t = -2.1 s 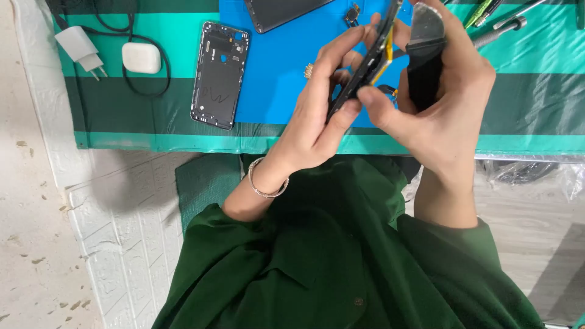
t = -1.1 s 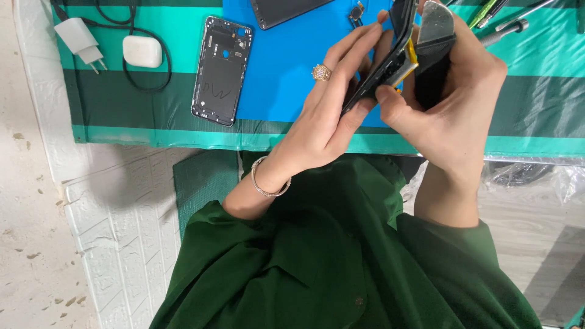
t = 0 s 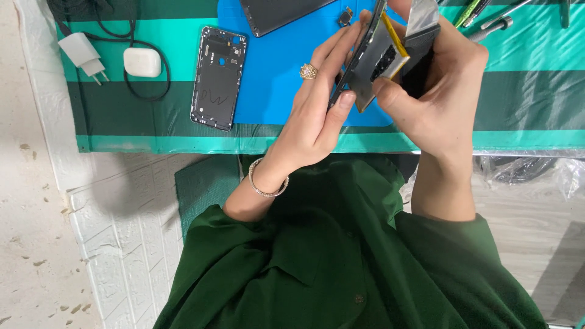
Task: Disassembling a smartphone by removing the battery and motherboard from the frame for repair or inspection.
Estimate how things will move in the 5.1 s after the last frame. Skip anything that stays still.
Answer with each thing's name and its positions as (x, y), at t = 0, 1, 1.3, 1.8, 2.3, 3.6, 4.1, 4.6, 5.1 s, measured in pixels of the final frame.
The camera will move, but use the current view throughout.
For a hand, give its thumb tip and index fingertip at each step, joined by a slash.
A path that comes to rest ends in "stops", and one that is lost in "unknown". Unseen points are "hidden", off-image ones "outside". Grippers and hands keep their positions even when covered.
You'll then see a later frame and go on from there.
phone frame with motherboard: (360, 48) (324, 62) (327, 74) (316, 73) stops
yellow-edged phone battery: (382, 60) (450, 37) (430, 79) (412, 128) (441, 128) (457, 50) (462, 67) (455, 53) (466, 92)
black-handled pry knife: (419, 44) (516, 41) (513, 98) (487, 175) (536, 168) (544, 130) (534, 110) (520, 89) (508, 109)
left hand: (350, 94)/(353, 34) (320, 55)/(325, 36) (339, 63)/(330, 24) (378, 133)/(388, 121) (405, 125)/(433, 114) (427, 93)/(432, 33) (425, 112)/(445, 80) outside unknown
right hand: (382, 79)/(385, 7) (486, 28)/(478, 49) (442, 85)/(435, 78) (448, 164)/(418, 124) (459, 140)/(451, 108) (502, 88)/(518, 60) (478, 92)/(476, 83) (475, 78)/(508, 75) (481, 94)/(485, 88)

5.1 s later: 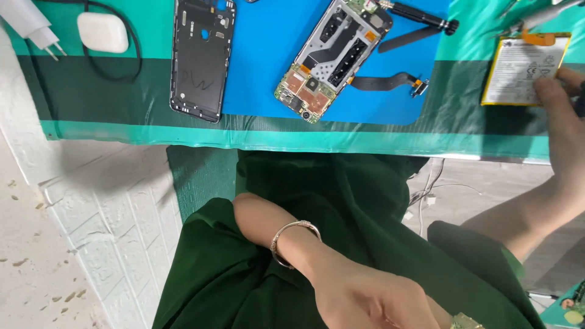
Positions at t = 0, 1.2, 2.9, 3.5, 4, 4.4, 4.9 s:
phone frame with motherboard: (334, 57) (334, 57) (308, 80) (316, 50) (299, 38) (325, 73) (348, 72)
yellow-edged phone battery: (523, 71) (545, 63) stops
black-handled pry knife: (580, 102) (473, 65) (496, 28) stops
black precision screwdriver: (416, 15) (416, 15) hidden (357, 35) (373, 59) (449, 100) (439, 103)
right hand: (547, 80)/(553, 71) (457, 62)/(484, 29) unknown

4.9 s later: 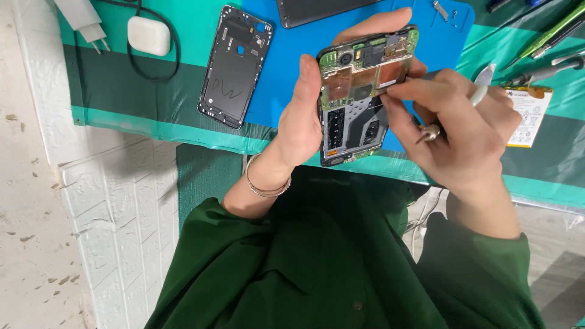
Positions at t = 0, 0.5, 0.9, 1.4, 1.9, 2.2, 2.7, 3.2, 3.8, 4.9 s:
phone frame with motherboard: (362, 96) (365, 98) (366, 97) (371, 96) (375, 103) (375, 106) (376, 114) (382, 108) (352, 97) (353, 88)
black precision screwdriver: (432, 133) (434, 128) (437, 126) (446, 123) (454, 135) (454, 141) (468, 151) (461, 131) (435, 150) (446, 163)
left hand: (304, 69)/(401, 19) (314, 69)/(405, 30) (315, 68)/(407, 26) (320, 74)/(409, 26) (328, 112)/(410, 47) (328, 123)/(414, 54) (323, 139)/(416, 68) (342, 129)/(420, 62) (325, 104)/(312, 60) (307, 85)/(295, 49)
right hand: (389, 96)/(397, 92) (388, 100)/(401, 95) (388, 96)/(402, 94) (390, 92)/(407, 92) (393, 103)/(411, 101) (395, 107)/(414, 104) (399, 114)/(415, 108) (391, 106)/(412, 104) (391, 115)/(399, 113) (391, 137)/(396, 132)

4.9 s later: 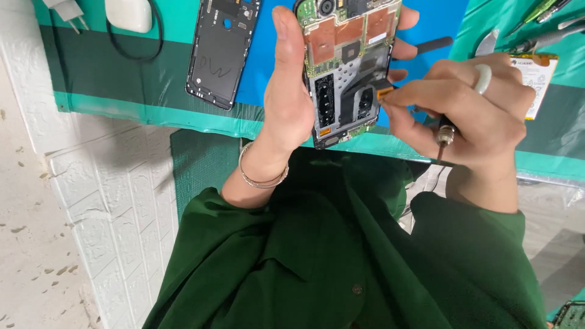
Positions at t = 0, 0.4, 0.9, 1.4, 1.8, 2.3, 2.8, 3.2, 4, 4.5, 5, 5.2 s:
phone frame with motherboard: (347, 59) (334, 60) (329, 78) (382, 81) (400, 57) (421, 48) (477, 65) (472, 62) (522, 81) (395, 47) (345, 23) (352, 24)
black precision screwdriver: (446, 131) (469, 179) (493, 210) (403, 108) (433, 102) (449, 109) hidden hidden hidden (432, 119) (452, 102) (448, 119)
phone display panel with flex cable: hidden hidden hidden (369, 82) (391, 60) (385, 73) (342, 96) (286, 91) (308, 57) (302, 31) stops
left hand: (297, 56)/(283, 16) (269, 27)/(375, 5) (271, 36)/(360, 22) (371, 28)/outside (411, 65)/outside (396, 85)/outside (356, 95)/outside (262, 83)/outside (293, 0)/outside (324, 84)/(358, 37) (280, 29)/outside (286, 25)/outside
right hand: (387, 104)/(392, 99) (397, 168)/(400, 158) (431, 188)/(457, 217) (361, 137)/(373, 92) (378, 138)/(391, 68) (389, 137)/(408, 66) (426, 157)/(422, 66) (421, 139)/(430, 60) (490, 151)/(475, 88) (361, 113)/(427, 58) (432, 101)/(446, 66) (437, 117)/(452, 79)

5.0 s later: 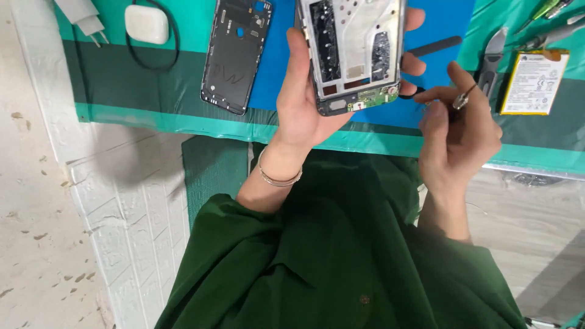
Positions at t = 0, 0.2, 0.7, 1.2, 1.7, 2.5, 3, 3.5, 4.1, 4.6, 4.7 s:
phone frame with motherboard: (353, 32) (361, 32) (376, 31) (380, 39) (382, 53) (390, 49) (393, 59) (393, 61) (401, 60) (419, 55) (429, 50)
black precision screwdriver: (460, 102) (457, 119) (449, 130) (455, 144) (437, 152) (478, 141) (451, 151) (446, 150) (445, 147) (448, 162) (458, 164)
left hand: (293, 39)/(391, 4) (299, 36)/(404, 5) (313, 38)/(413, 7) (320, 48)/(391, 17) (329, 77)/(394, 61) (322, 55)/(443, 33) (332, 69)/(421, 48) (336, 71)/(413, 52) (345, 64)/(425, 53) (348, 56)/(407, 39) (354, 56)/(412, 35)
right hand: (440, 102)/(452, 68) (445, 118)/(458, 80) (442, 133)/(444, 109) (414, 132)/(429, 127) (393, 132)/(410, 126) (437, 127)/(448, 125) (430, 124)/(438, 115) (426, 120)/(434, 118) (424, 140)/(439, 131) (406, 149)/(430, 136) (416, 148)/(445, 135)

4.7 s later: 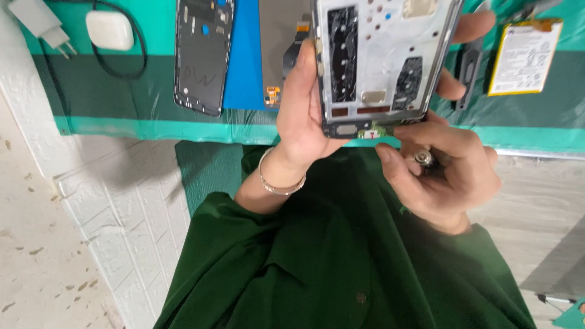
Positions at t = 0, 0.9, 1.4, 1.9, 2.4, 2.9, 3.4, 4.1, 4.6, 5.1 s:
phone frame with motherboard: (384, 38) (384, 41) (391, 60) (391, 65) (373, 68) (373, 103) (376, 112) (375, 108) (378, 107) (380, 113)
black precision screwdriver: (426, 160) (436, 156) (428, 170) (422, 167) (456, 142) (455, 149) (412, 154) (408, 161) (423, 160) (419, 149)
left hand: (308, 51)/(363, 24) (309, 59)/(376, 19) (312, 79)/(390, 57) (324, 88)/(406, 79) (314, 94)/(394, 59) (317, 107)/(399, 84) (320, 112)/(372, 100) (317, 111)/(362, 95) (329, 120)/(377, 107) (335, 135)/(382, 111)
right hand: (383, 145)/(411, 129) (420, 164)/(455, 147) (410, 171)/(418, 159) (412, 175)/(416, 146) (450, 153)/(455, 125) (423, 139)/(444, 120) (418, 137)/(415, 113) (409, 152)/(407, 120) (419, 148)/(420, 117) (407, 149)/(419, 114)

